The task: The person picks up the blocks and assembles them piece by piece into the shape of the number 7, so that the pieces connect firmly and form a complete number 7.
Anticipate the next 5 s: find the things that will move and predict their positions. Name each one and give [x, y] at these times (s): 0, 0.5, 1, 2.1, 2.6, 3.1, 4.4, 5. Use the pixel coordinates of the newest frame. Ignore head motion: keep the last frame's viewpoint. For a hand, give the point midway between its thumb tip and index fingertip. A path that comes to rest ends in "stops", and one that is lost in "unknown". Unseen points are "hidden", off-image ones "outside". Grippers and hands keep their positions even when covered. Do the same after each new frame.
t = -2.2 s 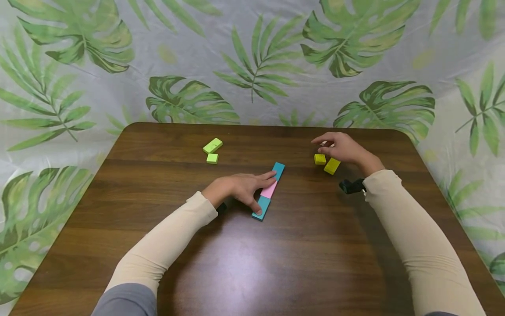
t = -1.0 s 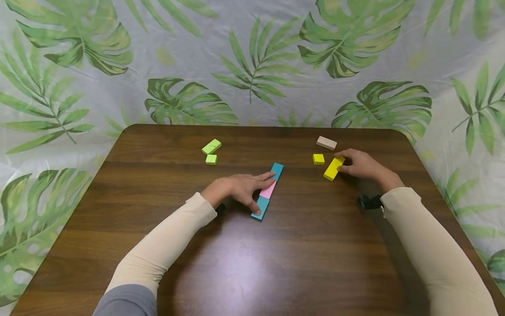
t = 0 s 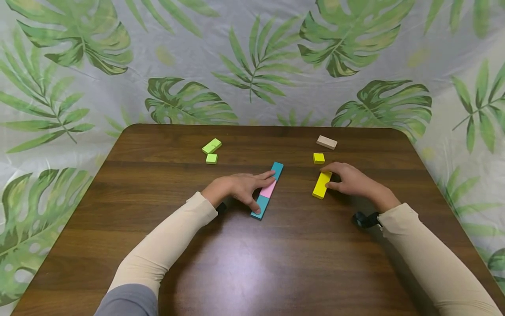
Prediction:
long yellow block: [322, 184] [310, 184] [303, 180] [291, 166] [291, 159] [289, 153] [281, 160] [280, 160]
right hand: [325, 178] [312, 177] [306, 174] [296, 160] [293, 154] [292, 147] [287, 153] [285, 153]

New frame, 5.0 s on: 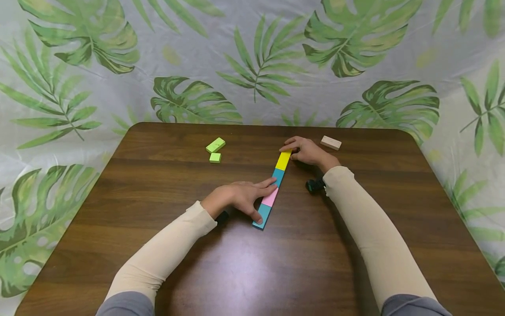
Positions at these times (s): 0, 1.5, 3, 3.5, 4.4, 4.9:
right hand: [288, 153] [288, 155] [289, 153] [307, 142] [324, 153] [324, 155]

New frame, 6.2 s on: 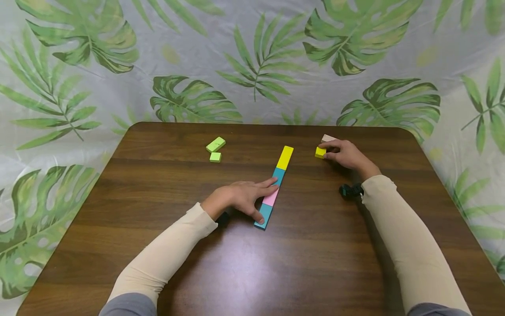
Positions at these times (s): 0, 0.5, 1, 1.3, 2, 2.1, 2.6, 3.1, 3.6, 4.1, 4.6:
small yellow square block: [320, 152] [312, 149] [307, 147] [302, 144] [294, 142] [293, 142] [290, 142] stops
right hand: [324, 151] [316, 148] [312, 145] [307, 143] [299, 141] [299, 140] [295, 141] stops

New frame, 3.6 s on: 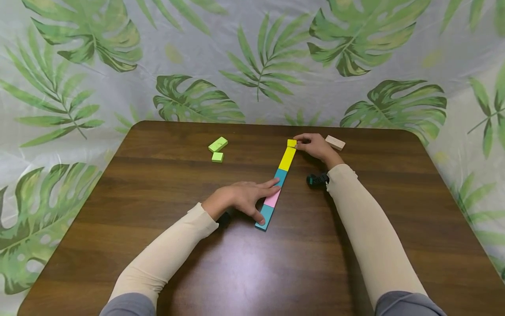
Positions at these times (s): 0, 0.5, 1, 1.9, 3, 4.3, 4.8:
right hand: [297, 143] [297, 142] [297, 143] [302, 140] [341, 144] stops

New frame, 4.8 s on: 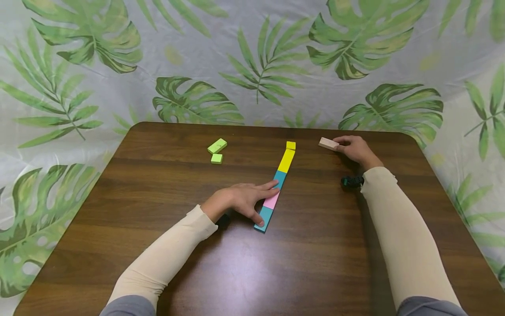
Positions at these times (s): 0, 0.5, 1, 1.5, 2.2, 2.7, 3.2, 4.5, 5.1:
beige rectangular block: [329, 144] [320, 141] [309, 138] [300, 137] [287, 137] [279, 137] [274, 139] [275, 144] [276, 144]
right hand: [336, 144] [327, 141] [317, 138] [308, 136] [297, 136] [289, 136] [284, 138] [286, 143] [286, 143]

